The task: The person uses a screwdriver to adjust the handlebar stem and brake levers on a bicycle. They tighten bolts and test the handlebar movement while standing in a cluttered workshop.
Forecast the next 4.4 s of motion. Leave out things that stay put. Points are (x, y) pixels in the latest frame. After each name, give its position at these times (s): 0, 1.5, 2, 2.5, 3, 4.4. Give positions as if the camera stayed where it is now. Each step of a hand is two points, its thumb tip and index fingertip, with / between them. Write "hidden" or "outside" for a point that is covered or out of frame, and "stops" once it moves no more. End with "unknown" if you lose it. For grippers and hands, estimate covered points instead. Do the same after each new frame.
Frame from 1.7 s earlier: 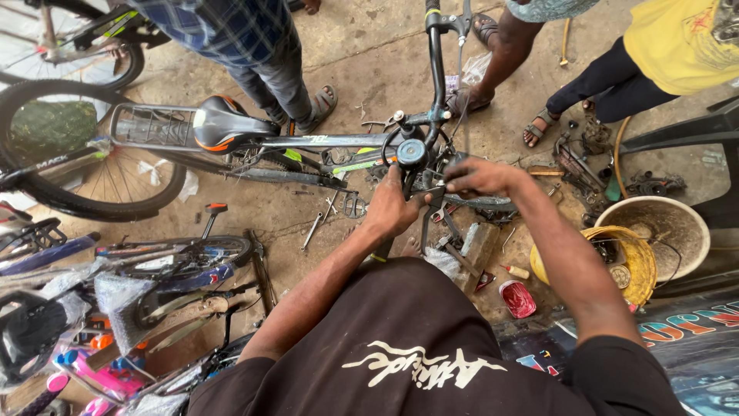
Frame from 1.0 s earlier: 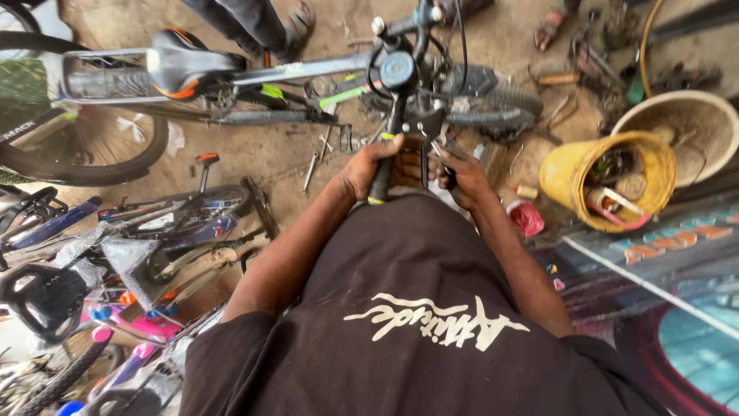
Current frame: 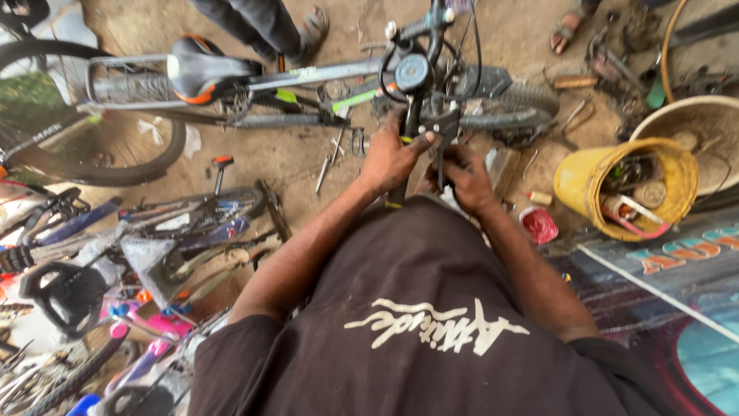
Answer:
grey and black bicycle with green and orange accents: (326, 76) (298, 89) (275, 111) (282, 107) (283, 115) (292, 108)
left hand: (431, 133)/(409, 114) (411, 122)/(398, 122) (409, 118)/(393, 121) (409, 110)/(390, 114) (402, 111)/(387, 112) (396, 134)/(381, 123)
right hand: (442, 161)/(435, 158) (417, 147)/(409, 150) (420, 98)/(422, 113) (405, 146)/(399, 147) (415, 92)/(416, 114) (401, 166)/(389, 161)

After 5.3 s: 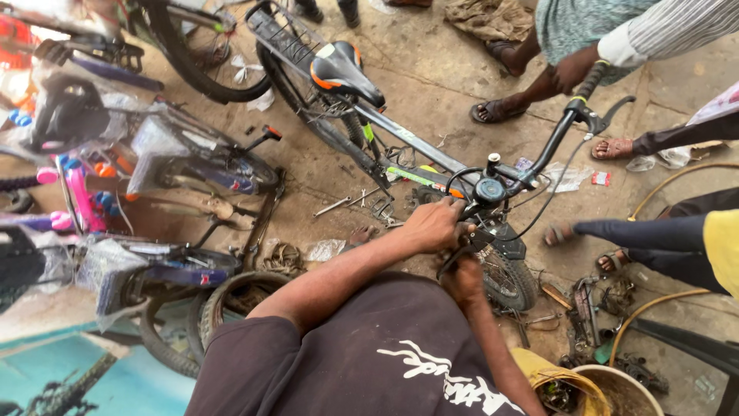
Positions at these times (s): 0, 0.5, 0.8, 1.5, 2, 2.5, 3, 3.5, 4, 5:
left hand: (473, 226)/(460, 208) (475, 224)/(458, 210) (472, 223)/(455, 211) (470, 221)/(454, 204) (466, 220)/(453, 199) (462, 224)/(452, 200) (465, 222)/(449, 209) (465, 222)/(445, 214) (460, 223)/(446, 210) (462, 225)/(457, 224)
right hand: (460, 244)/(449, 243) (452, 247)/(444, 240) (480, 223)/(462, 239) (432, 247)/(433, 232) (433, 254)/(433, 243) (463, 236)/(448, 236) (433, 245)/(431, 235) (456, 246)/(451, 242) (458, 246)/(449, 240) (453, 248)/(445, 248)

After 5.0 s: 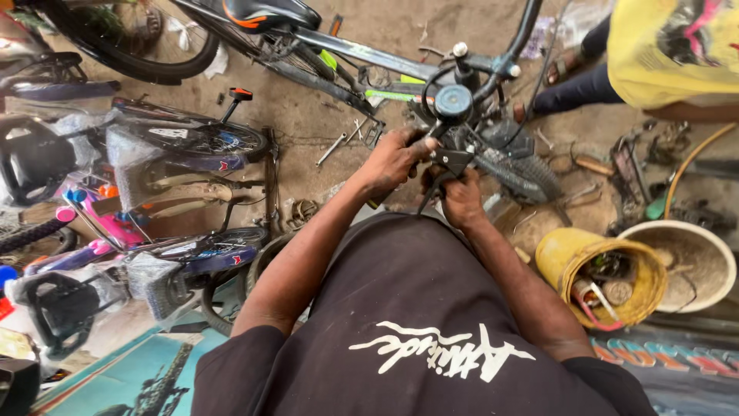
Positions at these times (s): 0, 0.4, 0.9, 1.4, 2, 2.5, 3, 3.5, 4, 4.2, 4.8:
grey and black bicycle with green and orange accents: (358, 55) (354, 51) (353, 53) (354, 55) (353, 58) (353, 51) (350, 58) (360, 67) (349, 77) (349, 74) (361, 71)
small steel wrench: hidden hidden hidden hidden hidden hidden hidden (469, 187) (480, 217) (474, 227) (550, 186)
left hand: (433, 143)/(431, 142) (440, 144)/(423, 133) (439, 142)/(416, 138) (440, 146)/(421, 142) (438, 146)/(416, 144) (438, 141)/(423, 132) (430, 152)/(414, 149) (417, 184)/(424, 187) (422, 212)/(412, 216) (424, 214)/(422, 209) (405, 200)/(402, 167)
right hand: (436, 168)/(429, 171) (424, 176)/(419, 168) (441, 164)/(437, 167) (450, 162)/(432, 164) (429, 161)/(421, 160) (426, 181)/(420, 181) (445, 173)/(421, 160) (447, 195)/(437, 191) (478, 225)/(475, 219) (472, 239)/(473, 231) (537, 174)/(529, 178)

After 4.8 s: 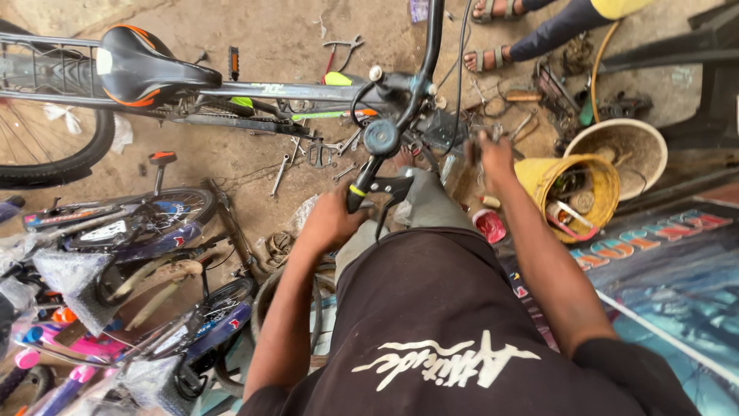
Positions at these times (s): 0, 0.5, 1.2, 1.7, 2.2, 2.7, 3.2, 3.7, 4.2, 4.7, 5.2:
grey and black bicycle with green and orange accents: (277, 95) (274, 71) (239, 97) stops
small steel wrench: (497, 136) (479, 26) outside (390, 84) (373, 146) (367, 157) (368, 143) (378, 152) (387, 151) (378, 153) (372, 144)
black brake cable with metal end: hidden hidden (389, 91) (364, 125) (343, 149) (347, 165) (338, 156) (362, 167) (361, 164) (366, 164) (351, 146)
left hand: (371, 210)/(356, 178) (332, 191)/(317, 164) (394, 124)/(367, 85) (363, 149)/(354, 124) (355, 166)/(338, 140) (355, 174)/(340, 151) (339, 167)/(318, 145) (369, 191)/(351, 164) (362, 176)/(354, 162) (365, 175)/(354, 160) (352, 155)/(344, 148)
right hand: (481, 130)/(475, 135) (479, 1)/(464, 7) (418, 10)/(402, 3) (374, 63)/(369, 46) (360, 140)/(339, 131) (369, 156)/(343, 146) (369, 141)/(345, 140) (382, 180)/(381, 169) (383, 173)/(389, 156) (390, 169)/(385, 158) (383, 141)/(373, 132)

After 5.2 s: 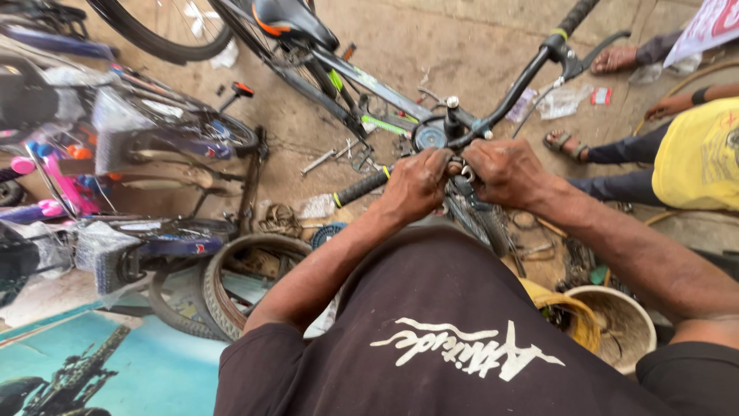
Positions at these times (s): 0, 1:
small steel wrench: (466, 171) (486, 162)
right hand: (474, 174)/(474, 162) (469, 167)/(471, 146)

